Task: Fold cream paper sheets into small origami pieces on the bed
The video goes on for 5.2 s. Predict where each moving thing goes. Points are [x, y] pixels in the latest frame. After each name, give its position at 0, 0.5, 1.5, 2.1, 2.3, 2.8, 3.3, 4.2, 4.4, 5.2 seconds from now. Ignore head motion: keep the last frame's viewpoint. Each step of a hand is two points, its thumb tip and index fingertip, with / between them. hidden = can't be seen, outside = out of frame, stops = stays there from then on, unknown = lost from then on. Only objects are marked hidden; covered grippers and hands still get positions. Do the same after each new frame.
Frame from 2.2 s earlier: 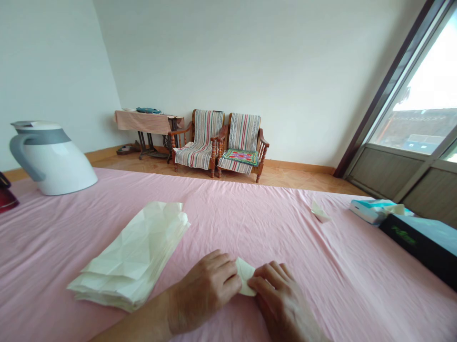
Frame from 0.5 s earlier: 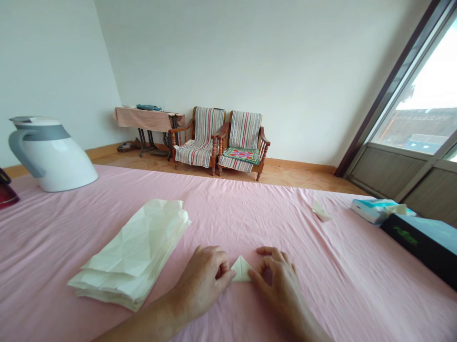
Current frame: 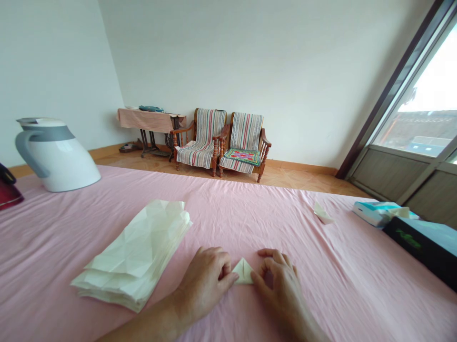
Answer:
left hand: [235, 277]/[226, 282] [235, 275]/[239, 275] [243, 284]/[245, 289] [241, 284]/[244, 288] [244, 285]/[245, 290] [230, 266]/[224, 278] [227, 287]/[225, 280] [230, 276]/[226, 287] [228, 279]/[226, 286] [238, 290]/[242, 294]
right hand: [257, 272]/[259, 282] [258, 273]/[259, 283] [271, 294]/[256, 290] [281, 296]/[262, 282] [271, 300]/[250, 284] [262, 300]/[248, 288] [262, 298]/[246, 283] [261, 297]/[247, 286] stops

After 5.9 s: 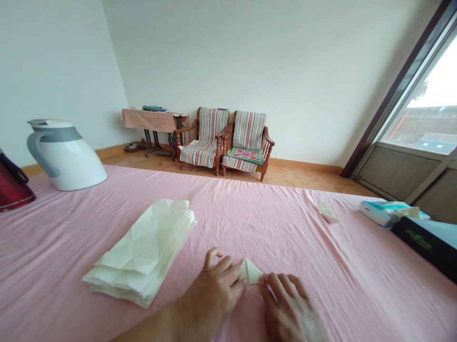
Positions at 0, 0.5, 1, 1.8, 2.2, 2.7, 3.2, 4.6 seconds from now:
small folded cream paper: [248, 273] [249, 271] [249, 271] [249, 268] [248, 268] [251, 262] [247, 265] [253, 269]
left hand: [244, 291]/[244, 294] [241, 282]/[240, 289] [238, 280]/[235, 290] [235, 267]/[244, 274] [234, 260]/[242, 267] [252, 276]/[253, 261] [254, 280]/[258, 257] [255, 280]/[263, 255]
right hand: [279, 300]/[261, 294] [279, 292]/[264, 281] [276, 302]/[258, 281] [268, 283]/[254, 275] [261, 280]/[253, 274] [264, 280]/[252, 273] [258, 285]/[252, 274] [256, 282]/[253, 269]

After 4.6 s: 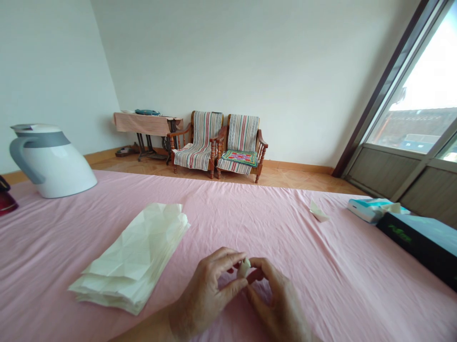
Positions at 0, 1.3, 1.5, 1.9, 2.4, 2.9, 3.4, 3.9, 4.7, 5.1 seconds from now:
left hand: [246, 280]/[254, 255] [242, 276]/[253, 265] [242, 277]/[252, 265] [241, 278]/[248, 275] [241, 277]/[250, 275] [246, 265]/[249, 253] [245, 266]/[248, 254] [230, 269]/[245, 269] [241, 283]/[248, 286] [241, 280]/[253, 282]
right hand: [247, 282]/[244, 269] [248, 277]/[243, 266] [251, 279]/[243, 266] [251, 282]/[245, 270] [249, 273]/[246, 275] [247, 271]/[244, 275] [248, 268]/[246, 261] [259, 277]/[245, 270] [251, 288]/[242, 292] [252, 300]/[239, 290]

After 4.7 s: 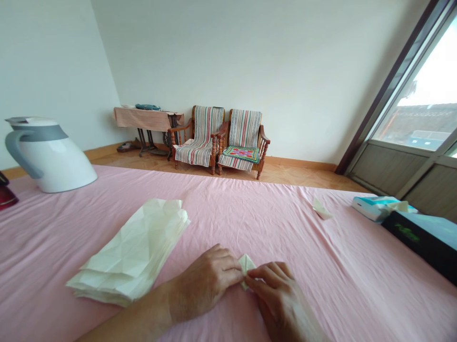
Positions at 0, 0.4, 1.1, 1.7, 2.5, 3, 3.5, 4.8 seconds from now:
small folded cream paper: [246, 269] [247, 266] [247, 271] [246, 270] [242, 267] [244, 268] [247, 275] [237, 273]
left hand: [242, 281]/[249, 284] [241, 279]/[254, 281] [241, 286]/[250, 288] [239, 292]/[252, 290] [238, 307]/[247, 295] [236, 308]/[246, 293] [239, 301]/[248, 296] [231, 265]/[236, 276]
right hand: [252, 286]/[242, 290] [253, 299]/[239, 288] [272, 287]/[255, 286] [262, 286]/[244, 258] [252, 277]/[237, 257] [253, 273]/[246, 247] [254, 267]/[255, 272] [247, 269]/[242, 278]

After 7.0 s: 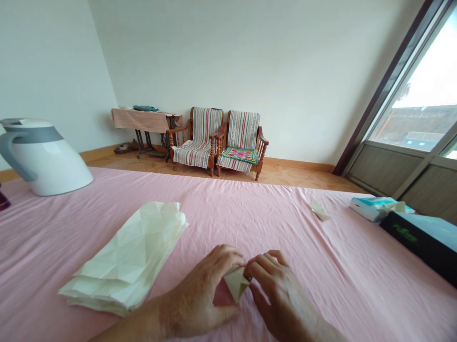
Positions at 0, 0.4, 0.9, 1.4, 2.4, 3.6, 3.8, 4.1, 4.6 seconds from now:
small folded cream paper: [237, 283] [241, 278] [240, 277] [242, 275] [239, 273] [241, 269] stops
left hand: [231, 306]/[251, 272] [227, 276]/[233, 276] [229, 270]/[236, 281] [226, 284]/[233, 281] [222, 277]/[221, 284] [226, 269]/[226, 264] [224, 268]/[227, 257] [221, 266]/[229, 257] [232, 284]/[246, 279]
right hand: [256, 284]/[247, 288] [260, 279]/[255, 287] [258, 281]/[246, 280] [255, 282]/[249, 284] [261, 282]/[257, 289] [253, 269]/[257, 277] [254, 268]/[259, 274] [258, 268]/[261, 273] [267, 264]/[262, 265]

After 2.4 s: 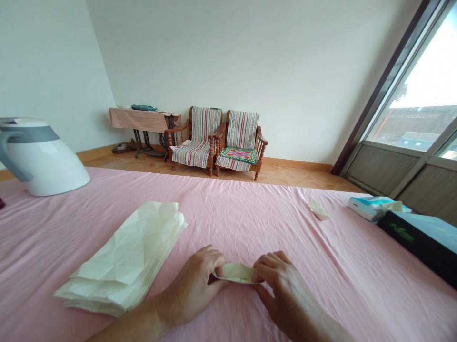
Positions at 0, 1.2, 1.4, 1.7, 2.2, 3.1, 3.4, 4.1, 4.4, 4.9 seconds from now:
left hand: [221, 277]/[220, 285] [225, 269]/[225, 264] [222, 268]/[226, 257] [220, 267]/[227, 257] [231, 284]/[244, 279] [226, 284]/[235, 288] [223, 282]/[225, 294] [231, 277]/[238, 276] [229, 268]/[227, 280] [235, 273]/[234, 286]
right hand: [260, 282]/[256, 289] [252, 269]/[256, 277] [253, 268]/[257, 274] [256, 269]/[259, 273] [266, 264]/[261, 265] [253, 297]/[236, 280] [264, 302]/[247, 286] [254, 288]/[241, 270] [251, 281]/[243, 268] [244, 276]/[239, 289]

